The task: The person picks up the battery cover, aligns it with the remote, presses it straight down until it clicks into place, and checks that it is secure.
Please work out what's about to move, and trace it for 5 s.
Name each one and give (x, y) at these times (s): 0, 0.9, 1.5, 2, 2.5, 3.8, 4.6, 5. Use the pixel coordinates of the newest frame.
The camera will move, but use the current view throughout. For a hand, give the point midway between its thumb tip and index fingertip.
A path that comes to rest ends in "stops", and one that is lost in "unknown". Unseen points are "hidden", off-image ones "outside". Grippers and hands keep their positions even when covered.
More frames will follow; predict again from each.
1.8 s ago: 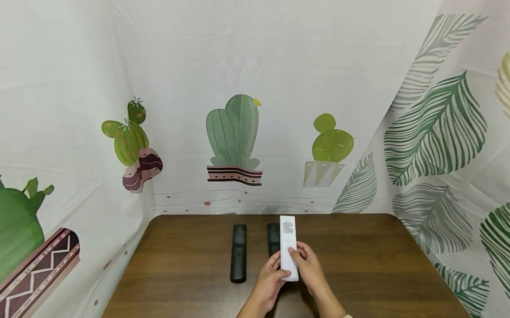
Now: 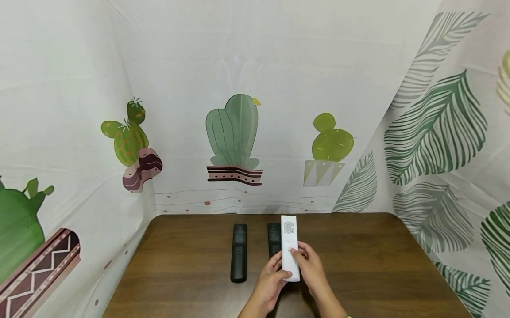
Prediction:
white remote control: (290, 248) (297, 248) (301, 249) (303, 249) (304, 250) stops
left hand: (290, 263) (294, 265) (298, 270) (300, 272) (302, 274) (308, 276) stops
right hand: (295, 246) (301, 246) (306, 247) (309, 247) (312, 247) (314, 248) stops

